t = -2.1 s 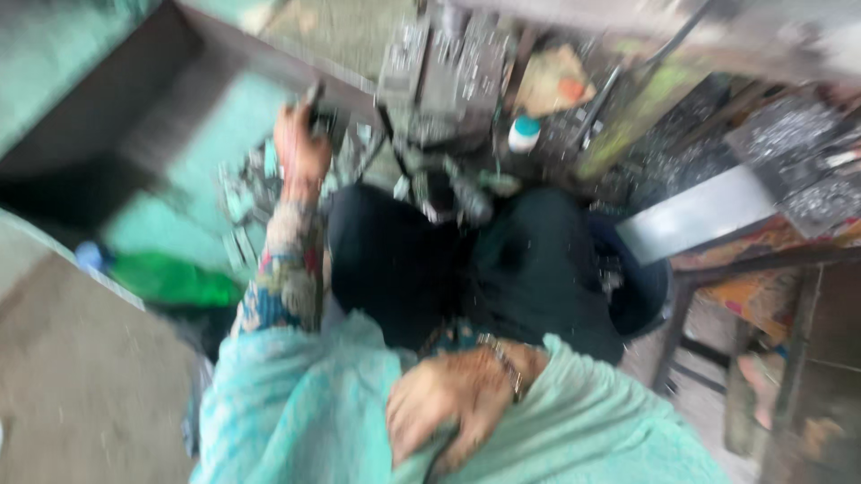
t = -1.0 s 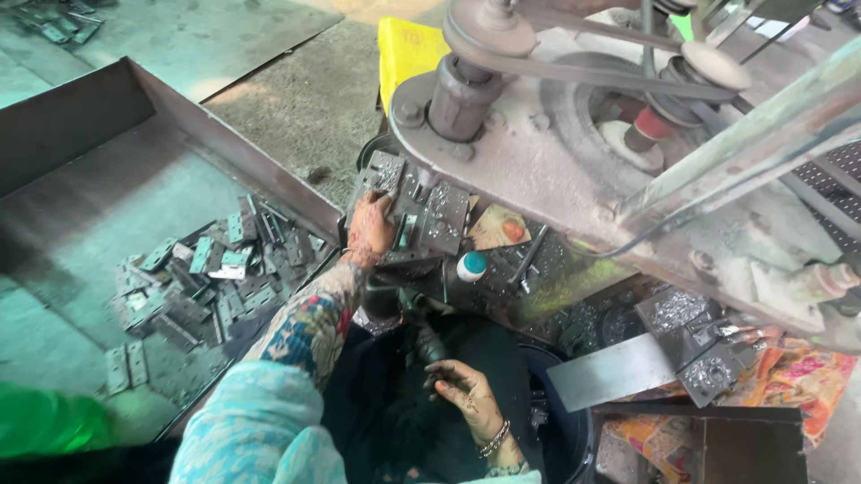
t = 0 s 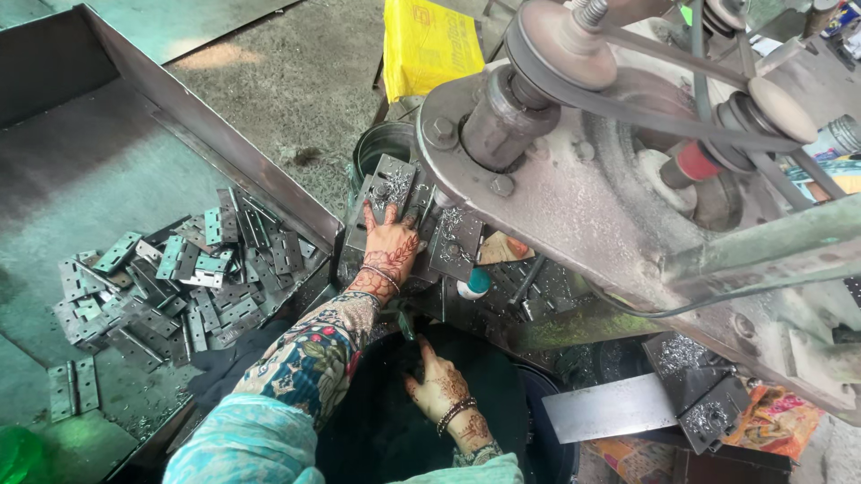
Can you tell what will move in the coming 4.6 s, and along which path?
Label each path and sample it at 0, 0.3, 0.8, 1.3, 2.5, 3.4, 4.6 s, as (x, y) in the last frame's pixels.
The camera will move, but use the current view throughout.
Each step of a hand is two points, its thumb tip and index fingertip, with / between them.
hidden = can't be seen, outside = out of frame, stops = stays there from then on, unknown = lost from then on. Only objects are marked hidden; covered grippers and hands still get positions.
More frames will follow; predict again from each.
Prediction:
steel butt hinge: (417, 215) (420, 217) (420, 213) (418, 206) (418, 257) (413, 247) (427, 222)
dark machine lever handle: (412, 350) (406, 377) (410, 365) (414, 348) (427, 343) (426, 331) (417, 350)
left hand: (417, 243)/(414, 236) (412, 245)/(416, 236) (411, 238)/(423, 227) (409, 239)/(415, 229) (406, 280)/(412, 268) (407, 246)/(409, 222) (415, 240)/(416, 240)
right hand: (406, 380)/(422, 335) (395, 398)/(415, 353) (406, 393)/(421, 349) (412, 375)/(425, 335) (419, 365)/(433, 327) (432, 277)/(432, 251) (413, 379)/(427, 337)

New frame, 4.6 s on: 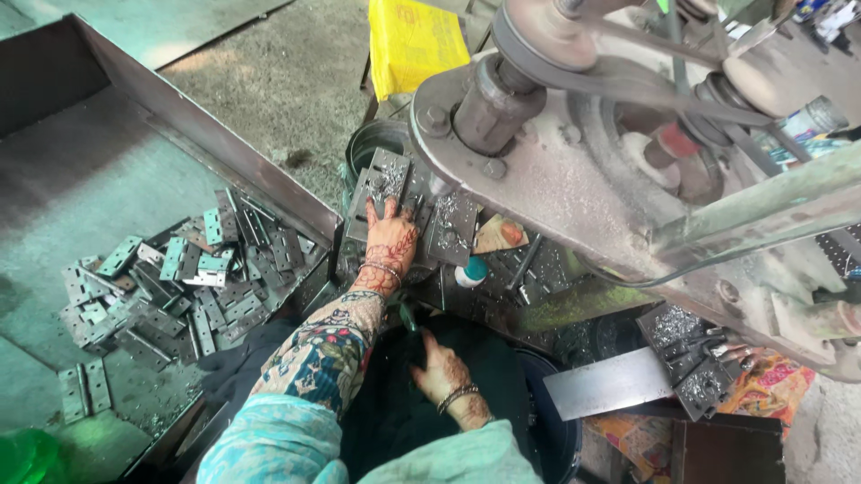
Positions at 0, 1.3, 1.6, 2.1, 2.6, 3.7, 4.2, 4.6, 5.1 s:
steel butt hinge: (418, 215) (414, 208) (419, 209) (421, 201) (424, 192) hidden hidden hidden hidden
steel butt hinge: (85, 390) (85, 390) (85, 390) (85, 390) (85, 390) (81, 369) (238, 249) (417, 225) (412, 219)
dark machine lever handle: (414, 342) (411, 355) (419, 340) (419, 340) (412, 359) (425, 331) (412, 336) (411, 334) (408, 342)
left hand: (407, 234)/(408, 234) (408, 224)/(411, 209) (414, 238)/(413, 234) (420, 240)/(415, 237) (419, 229)/(419, 221) (132, 357)/(79, 348) (267, 258)/(238, 214) (395, 242)/(402, 213) (400, 243)/(397, 242)
right hand: (412, 370)/(424, 329) (403, 374)/(418, 332) (413, 358)/(426, 323) (413, 359)/(426, 322) (406, 388)/(420, 349) (419, 349)/(430, 315) (404, 355)/(417, 320) (405, 353)/(417, 320) (403, 364)/(417, 328)

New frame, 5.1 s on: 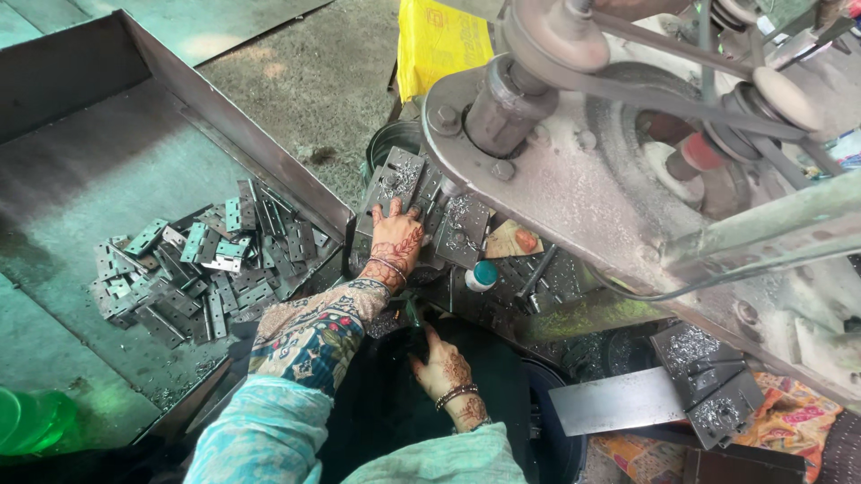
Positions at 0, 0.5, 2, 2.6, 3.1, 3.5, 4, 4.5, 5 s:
steel butt hinge: (425, 211) (420, 209) (418, 202) (423, 200) (422, 188) (424, 195) (416, 259) (437, 231) (424, 216)
dark machine lever handle: (417, 337) (420, 333) (413, 351) (416, 357) (409, 363) (418, 341) (421, 331) (433, 349) (429, 317)
left hand: (416, 239)/(413, 237) (416, 241)/(416, 238) (415, 222)/(424, 206) (421, 223)/(430, 202) (429, 218)/(431, 206) (421, 220)/(431, 200) (408, 274)/(411, 263) (415, 239)/(423, 219) (419, 240)/(423, 231)
right hand: (410, 359)/(426, 324) (415, 356)/(430, 319) (408, 371)/(424, 333) (407, 377)/(423, 339) (401, 377)/(421, 336) (412, 362)/(427, 329) (414, 351)/(430, 321) (461, 245)/(468, 236) (425, 321)/(437, 298)

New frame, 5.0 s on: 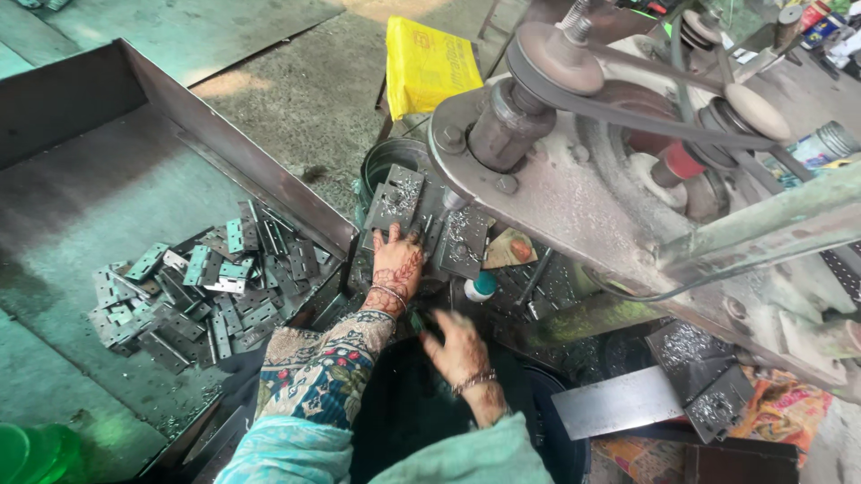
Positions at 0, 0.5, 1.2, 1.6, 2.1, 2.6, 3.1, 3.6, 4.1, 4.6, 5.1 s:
steel butt hinge: (424, 234) (421, 227) (422, 219) (425, 220) (425, 206) (387, 220) hidden hidden hidden hidden hidden
steel butt hinge: hidden hidden hidden hidden hidden hidden (268, 296) (276, 296) (315, 232) (416, 240) (417, 222)
dark machine lever handle: (428, 331) (411, 375) (414, 365) (417, 363) (416, 362) (430, 349) (437, 336) (437, 336) (424, 347) (416, 343) (413, 355)
left hand: (415, 256)/(418, 246) (410, 244)/(416, 237) (413, 240)/(419, 228) (419, 252)/(418, 249) (422, 238)/(423, 230) (402, 243)/(397, 225) (295, 315)/(287, 295) (277, 317)/(272, 286) (320, 246)/(310, 215) (404, 260)/(408, 245) (406, 246)/(411, 237)
right hand: (425, 335)/(435, 312) (404, 389)/(423, 350) (407, 383)/(422, 341) (410, 388)/(425, 338) (411, 390)/(426, 345) (424, 377)/(433, 338) (430, 358)/(441, 321) (429, 357)/(443, 324) (418, 367)/(427, 332) (410, 368)/(424, 329) (407, 386)/(424, 340)

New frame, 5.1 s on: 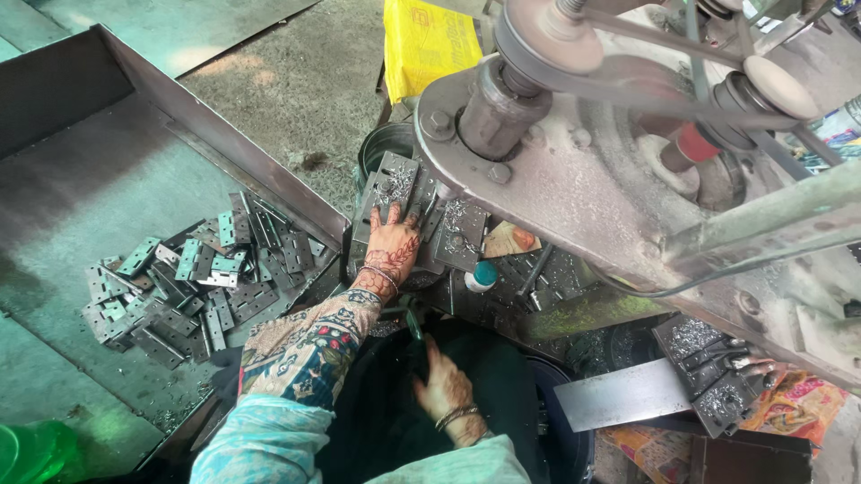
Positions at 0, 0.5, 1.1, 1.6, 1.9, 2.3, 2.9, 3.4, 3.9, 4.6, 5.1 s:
dark machine lever handle: (418, 351) (419, 349) (421, 350) (418, 359) (421, 350) (419, 364) (423, 347) (417, 350) (419, 354) (415, 347) (409, 366)
left hand: (411, 240)/(416, 230) (412, 242)/(413, 235) (411, 243)/(413, 234) (414, 239)/(418, 235) (416, 241)/(420, 235) (419, 233)/(439, 211) (412, 245)/(420, 221) (419, 232)/(422, 222) (419, 236)/(419, 230) (416, 233)/(419, 222) (414, 225)/(418, 217)

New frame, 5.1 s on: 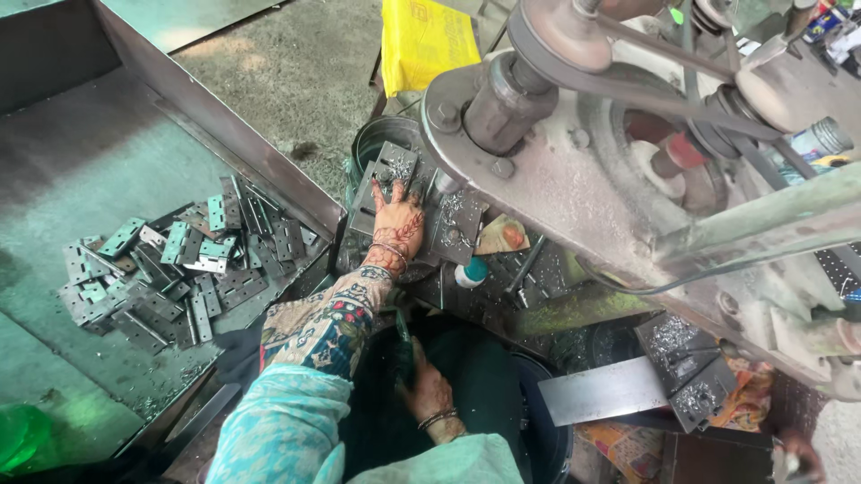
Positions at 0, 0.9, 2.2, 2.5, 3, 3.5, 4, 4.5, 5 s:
steel butt hinge: (426, 190) (418, 240) (421, 206) (421, 207) (428, 197) (428, 189) (427, 188) hidden hidden
dark machine lever handle: (405, 356) (428, 322) (414, 336) (407, 354) (407, 361) (408, 352) (419, 343) (428, 324) (429, 321)
left hand: (415, 216)/(419, 208) (413, 256)/(418, 240) (410, 232)/(416, 220) (410, 228)/(413, 221) (415, 223)/(416, 220) (417, 224)/(421, 217) (427, 214)/(430, 207) (249, 309)/(239, 296) (225, 301)/(201, 293)
right hand: (398, 375)/(418, 332) (422, 332)/(439, 304) (410, 366)/(425, 326) (399, 381)/(416, 339) (396, 377)/(414, 337) (402, 374)/(416, 334) (411, 365)/(429, 329) (424, 344)/(435, 312) (423, 343)/(436, 311)

